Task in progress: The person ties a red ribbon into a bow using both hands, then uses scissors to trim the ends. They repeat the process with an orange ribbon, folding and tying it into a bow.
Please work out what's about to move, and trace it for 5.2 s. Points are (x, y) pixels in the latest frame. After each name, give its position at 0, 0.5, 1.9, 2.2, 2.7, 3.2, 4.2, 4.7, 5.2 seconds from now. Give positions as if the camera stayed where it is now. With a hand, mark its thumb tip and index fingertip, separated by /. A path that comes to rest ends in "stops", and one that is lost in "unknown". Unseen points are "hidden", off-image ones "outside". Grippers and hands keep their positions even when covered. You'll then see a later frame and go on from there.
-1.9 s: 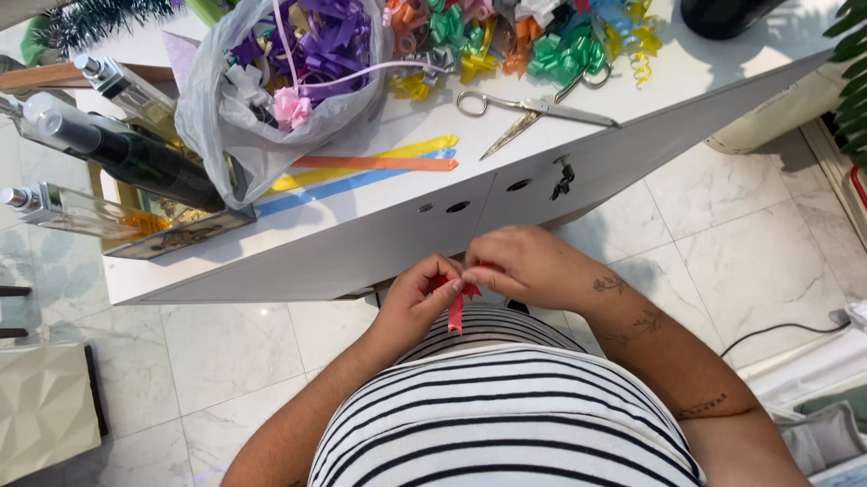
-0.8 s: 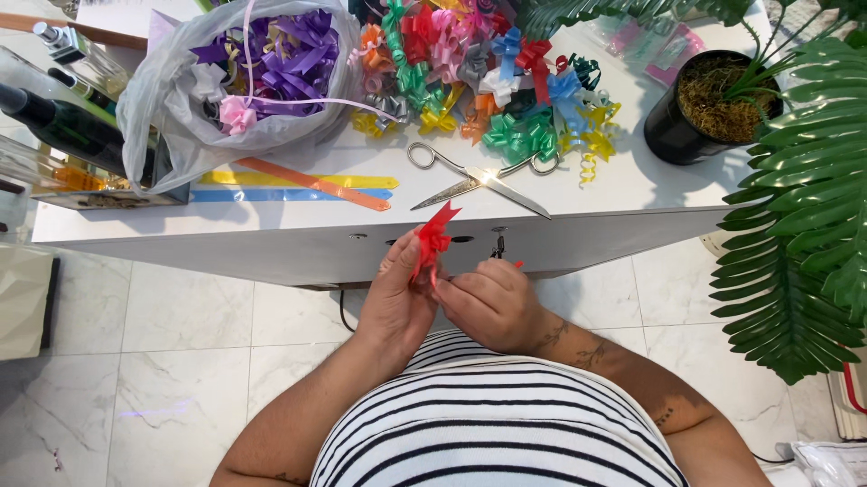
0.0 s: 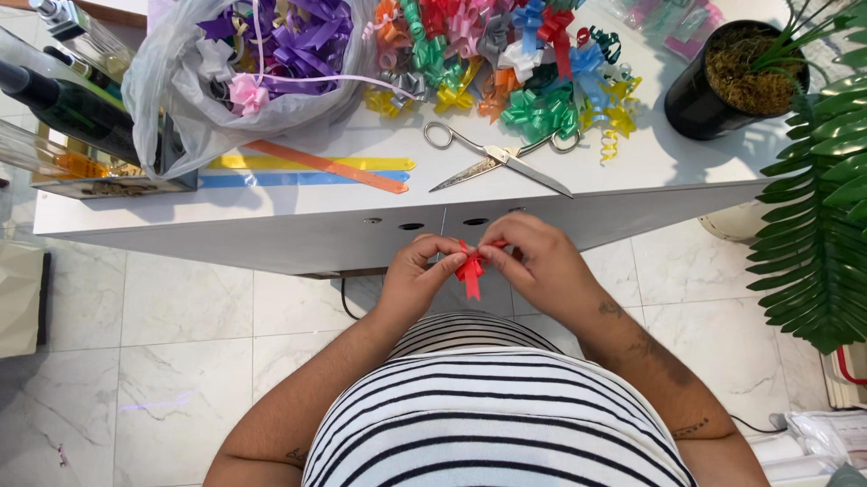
red ribbon bow: (469, 266) (460, 294) (447, 296) (445, 299) (444, 283) (438, 281) (412, 278) (413, 292) (396, 315)
left hand: (466, 257)/(469, 253) (457, 285)/(460, 276) (455, 296)/(454, 258) (455, 299)/(464, 261) (456, 296)/(457, 265) (454, 287)/(452, 269) (428, 275)/(426, 273) (412, 272)/(409, 270) (404, 304)/(398, 297)
right hand: (482, 250)/(482, 249) (464, 279)/(457, 272) (456, 283)/(455, 293) (447, 291)/(448, 290) (459, 272)/(452, 268) (457, 275)/(449, 274) (466, 267)/(460, 256) (440, 269)/(438, 233) (442, 247)/(472, 258)

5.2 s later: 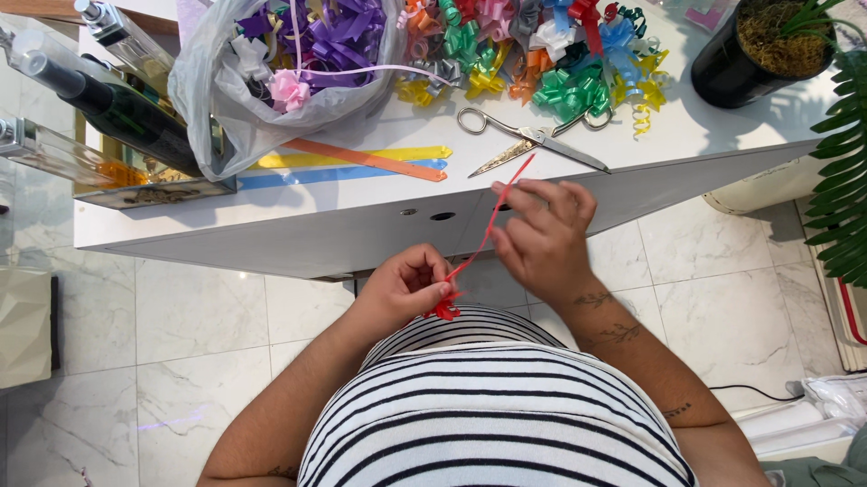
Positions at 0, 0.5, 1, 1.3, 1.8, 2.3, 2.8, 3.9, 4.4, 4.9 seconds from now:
red ribbon bow: (444, 300) (405, 288) (410, 288) (416, 288) (414, 292) (418, 291) (417, 300) (403, 308) (402, 311) (395, 316)
left hand: (451, 289)/(443, 283) (424, 290)/(417, 279) (411, 299)/(412, 269) (417, 302)/(419, 277) (419, 304)/(425, 277) (423, 299)/(430, 281) (419, 306)/(421, 292) (407, 311)/(417, 295) (404, 317)/(410, 303) (403, 310)/(398, 308)
right hand: (486, 229)/(513, 239) (430, 283)/(420, 277) (430, 284)/(422, 277) (431, 288)/(425, 278) (432, 287)/(421, 280) (433, 284)/(423, 279) (432, 291)/(422, 292) (418, 304)/(414, 301) (412, 307)/(409, 303) (405, 309)/(404, 304)

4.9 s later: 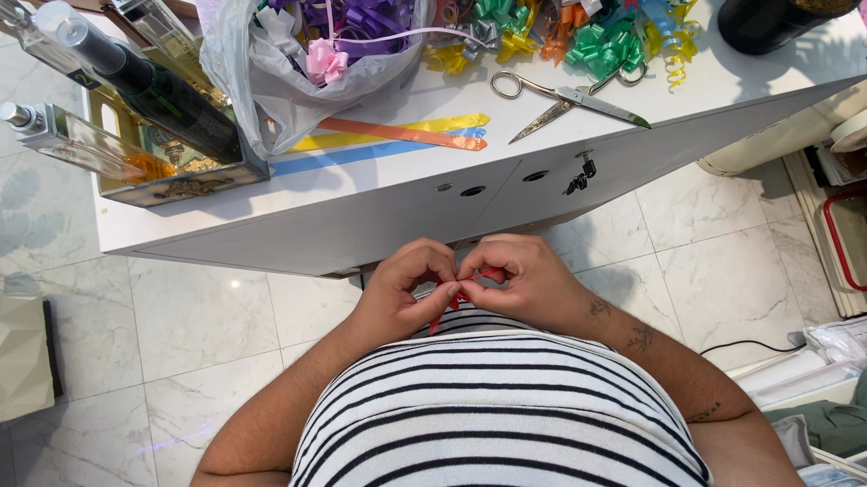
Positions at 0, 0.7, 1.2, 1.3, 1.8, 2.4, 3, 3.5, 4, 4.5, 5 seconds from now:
red ribbon bow: (451, 294) (448, 283) (453, 277) (455, 275) (468, 252) (498, 256) (506, 252) (509, 241) (502, 232) (522, 226) (523, 217)
left hand: (458, 287)/(452, 285) (454, 285)/(450, 279) (460, 276)/(463, 269) (464, 277)/(458, 272) (459, 259)/(456, 259) (493, 247)/(497, 245) (504, 245)/(497, 242) (494, 219)/(497, 229) (482, 211)/(488, 218) (519, 242)/(528, 228) (516, 225)/(523, 212)
right hand: (461, 285)/(459, 280) (468, 282)/(465, 282) (475, 267)/(471, 269) (477, 265)/(475, 267) (494, 257)/(501, 272) (504, 241)/(489, 236) (519, 231)/(516, 232) (548, 252)/(540, 258) (531, 263)/(530, 263) (539, 237)/(532, 236) (551, 256)/(534, 260)

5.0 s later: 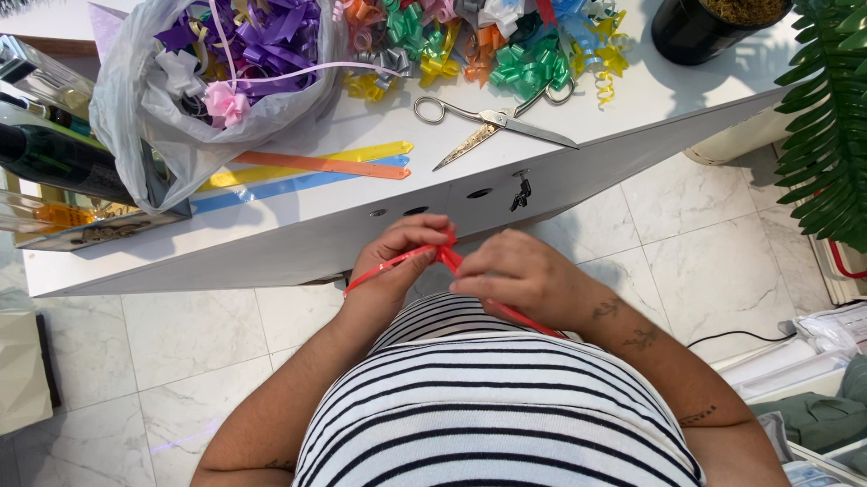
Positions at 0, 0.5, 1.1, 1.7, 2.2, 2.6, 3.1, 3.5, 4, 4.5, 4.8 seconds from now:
red ribbon bow: (446, 246) (449, 227) (422, 233) (382, 256) (384, 260) (393, 251) (405, 259) (397, 263) (402, 274) (408, 273) (421, 295)
silver metal scissors: (494, 122) (494, 122) (494, 122) (490, 149) (550, 83) (522, 217) (466, 244) (464, 245) (434, 264) (448, 255) (444, 256)
left hand: (442, 254)/(449, 239) (453, 236)/(448, 219) (429, 244)/(425, 221) (379, 263)/(383, 245) (372, 258)/(389, 237) (385, 253)/(395, 231) (408, 263)/(414, 238) (400, 269)/(404, 244) (407, 291)/(408, 268) (421, 293)/(412, 259) (424, 295)/(418, 279)
right hand: (471, 287)/(456, 291) (456, 246)/(461, 259) (452, 246)/(452, 243) (496, 159)/(499, 145) (539, 109)/(545, 103) (518, 224)/(501, 214) (446, 256)/(465, 247) (444, 256)/(465, 248) (404, 285)/(427, 278) (420, 278)/(446, 264) (418, 282)/(445, 267)

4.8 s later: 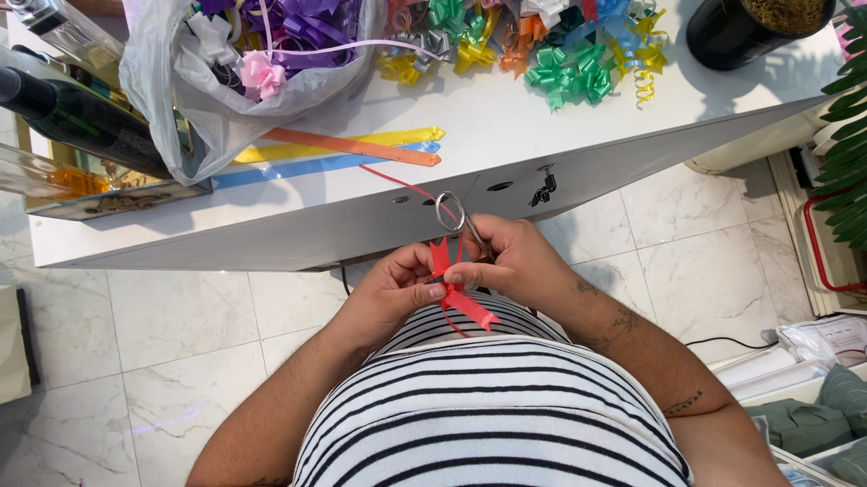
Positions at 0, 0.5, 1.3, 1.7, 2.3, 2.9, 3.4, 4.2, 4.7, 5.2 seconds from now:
red ribbon bow: (447, 287) (445, 294) (421, 292) (397, 295) (341, 284) (405, 240) (420, 239) (442, 278) (422, 305) (363, 278)
silver metal scissors: (477, 248) (480, 258) (500, 264) (551, 250) (628, 222) (495, 247) (499, 241) (492, 253) (535, 262) (690, 199)
left hand: (451, 287)/(444, 270) (445, 300)/(437, 279) (430, 303)/(420, 286) (401, 303)/(393, 290) (337, 295)/(329, 283) (401, 245)/(382, 243) (424, 244)/(407, 236) (450, 287)/(428, 276) (426, 311)/(404, 299) (361, 280)/(348, 279)
right hand: (446, 273)/(472, 259) (445, 283)/(475, 261) (472, 272)/(490, 274) (548, 233)/(537, 255) (664, 197)/(618, 236) (467, 259)/(480, 253) (461, 247)/(488, 244) (456, 276)/(482, 266) (521, 263)/(532, 272) (750, 166)/(686, 205)

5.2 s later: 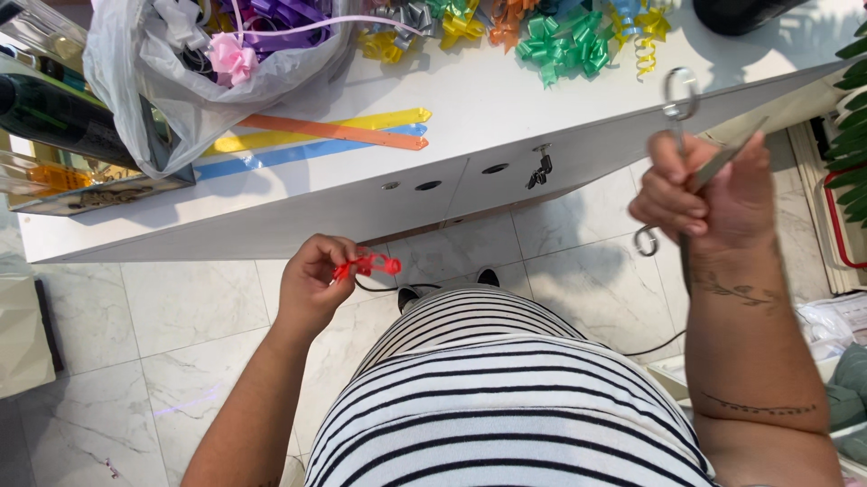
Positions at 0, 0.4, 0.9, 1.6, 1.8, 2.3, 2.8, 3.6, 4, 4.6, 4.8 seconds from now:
red ribbon bow: (355, 266) (420, 258) (470, 166) outside outside outside stops
silver metal scissors: (688, 179) (573, 201) (560, 236) (579, 171) (574, 153) (526, 109) (528, 102) stops
orange ribbon strip: (335, 131) (335, 131) (335, 131) (335, 131) (335, 131) (335, 131) (335, 131) (361, 230) (405, 257) (507, 218) (545, 206)
left hand: (354, 268)/(341, 268) (408, 264)/(413, 277) (435, 188)/(457, 186) outside (572, 5)/(584, 3) (365, 86)/(393, 83) (359, 190)/(354, 155) (332, 207)/(375, 189) (435, 235)/(443, 232) (469, 191)/(473, 188) (497, 181)/(504, 177)
right hand: (752, 141)/(685, 185) (562, 218)/(543, 198) (508, 255)/(527, 228) (548, 228)/(549, 159) (546, 156)/(529, 122) (494, 110)/(483, 91) (408, 165)/(399, 131) (469, 258)/(468, 259) (420, 242)/(432, 215) (507, 193)/(501, 184) (529, 224)/(523, 217)

